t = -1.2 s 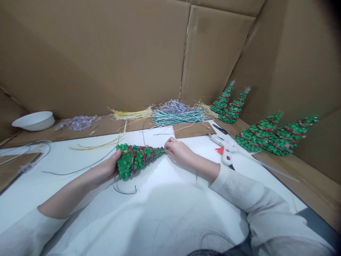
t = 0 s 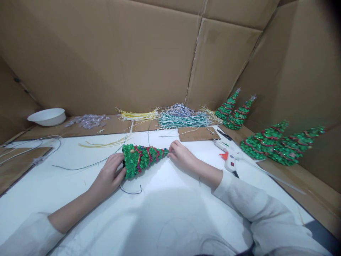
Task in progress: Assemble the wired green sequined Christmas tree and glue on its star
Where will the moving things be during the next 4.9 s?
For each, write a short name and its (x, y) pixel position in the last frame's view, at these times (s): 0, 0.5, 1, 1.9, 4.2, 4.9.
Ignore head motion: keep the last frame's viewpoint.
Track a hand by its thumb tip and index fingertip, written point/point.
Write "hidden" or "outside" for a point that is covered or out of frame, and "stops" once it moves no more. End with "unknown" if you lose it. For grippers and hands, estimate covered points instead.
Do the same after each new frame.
left hand: (125, 167)/(131, 158) (128, 166)/(124, 146) (144, 188)/(128, 149) (129, 175)/(125, 149) (133, 167)/(134, 165) (135, 164)/(136, 164)
right hand: (171, 154)/(169, 154) (170, 152)/(170, 152) (171, 151)/(171, 151) (171, 152)/(171, 152) (170, 150)/(170, 152) (166, 155)/(166, 144)

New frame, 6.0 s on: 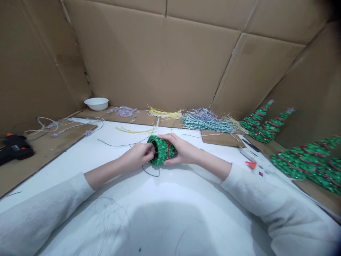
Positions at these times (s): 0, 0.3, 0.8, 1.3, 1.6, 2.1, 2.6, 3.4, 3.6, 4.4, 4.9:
green sequined Christmas tree: (164, 150) (168, 146) (164, 148) (168, 147) (166, 147) (166, 147) (166, 147) (161, 146) (159, 144) (156, 142) (156, 143)
clear star topper: hidden hidden hidden (195, 146) (194, 144) (194, 146) (192, 147) (189, 150) (186, 152) stops
green threading wire: hidden (146, 153) (135, 152) (140, 136) (140, 133) (144, 133) (145, 133) (140, 130) (138, 129) (133, 126) (136, 123)
left hand: (155, 153)/(150, 158) (140, 155)/(137, 160) (129, 157)/(122, 162) (136, 138)/(133, 144) (136, 133)/(136, 138) (149, 141)/(144, 135) (150, 138)/(149, 136) (146, 136)/(144, 134) (142, 134)/(141, 131) (136, 131)/(139, 130) (138, 128)/(142, 128)
right hand: (164, 164)/(157, 138) (168, 160)/(163, 134) (165, 162)/(159, 136) (198, 147)/(196, 140) (187, 149)/(186, 139) (193, 142)/(193, 144) (190, 145)/(191, 146) (189, 149)/(188, 150) (186, 151)/(185, 153) (185, 151)/(185, 155) (184, 152)/(185, 156)

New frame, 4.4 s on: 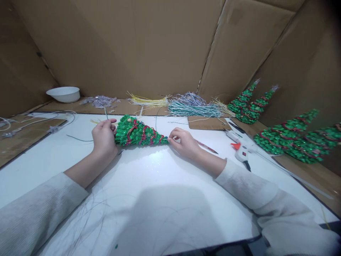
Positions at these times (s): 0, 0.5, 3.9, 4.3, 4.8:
green threading wire: (107, 116) (109, 113) hidden (116, 107) (117, 109)

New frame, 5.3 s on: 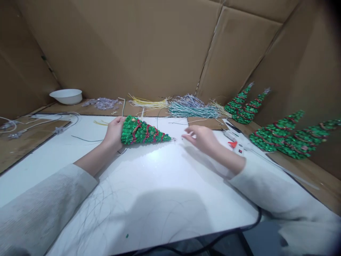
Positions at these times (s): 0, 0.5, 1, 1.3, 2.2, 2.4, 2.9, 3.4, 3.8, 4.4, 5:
white hot glue gun: (238, 142) (238, 141) (226, 124) (188, 128) (188, 145) (187, 146) (187, 146) (188, 146) stops
left hand: (126, 115)/(129, 118) (124, 119)/(125, 125) (124, 124)/(127, 130) stops
right hand: (183, 135)/(185, 134) (230, 142)/(239, 150) (225, 129)/(224, 137) (187, 136)/(183, 140) (187, 153)/(185, 151) (187, 154)/(187, 154) (186, 154)/(184, 150) (186, 153)/(187, 154) (186, 153)/(185, 151) (186, 154)/(187, 154) (187, 155)/(188, 155)

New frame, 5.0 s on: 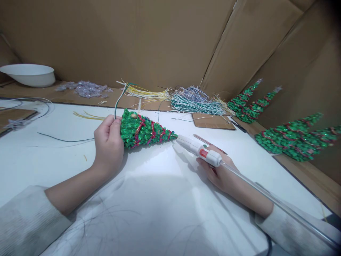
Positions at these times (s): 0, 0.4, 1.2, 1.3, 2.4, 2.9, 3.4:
clear star topper: hidden hidden (182, 137) (182, 137) (183, 138) (180, 145) (186, 152)
green threading wire: (117, 102) (117, 102) (118, 104) (119, 103) (117, 103) (119, 105) (126, 104)
white hot glue gun: (204, 153) (202, 155) (227, 140) (233, 137) (242, 140) (245, 143) (245, 143)
left hand: (119, 122)/(123, 132) (119, 121)/(123, 132) (124, 119)/(118, 135) (124, 119)/(117, 135) (121, 120)/(119, 133) (119, 117)/(121, 122) (123, 111)/(127, 121)
right hand: (200, 160)/(201, 161) (201, 162)/(200, 160) (221, 144)/(218, 153) (225, 141)/(221, 151) (236, 138)/(242, 146) (262, 127)/(259, 137) (177, 162)/(177, 144)

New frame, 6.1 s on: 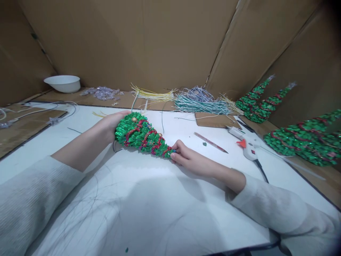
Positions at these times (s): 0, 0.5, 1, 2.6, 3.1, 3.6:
right hand: (171, 154)/(175, 155) (171, 154)/(174, 154) (171, 154)/(175, 154) (171, 160)/(173, 154) (171, 161)/(174, 157) (192, 135)/(197, 133)

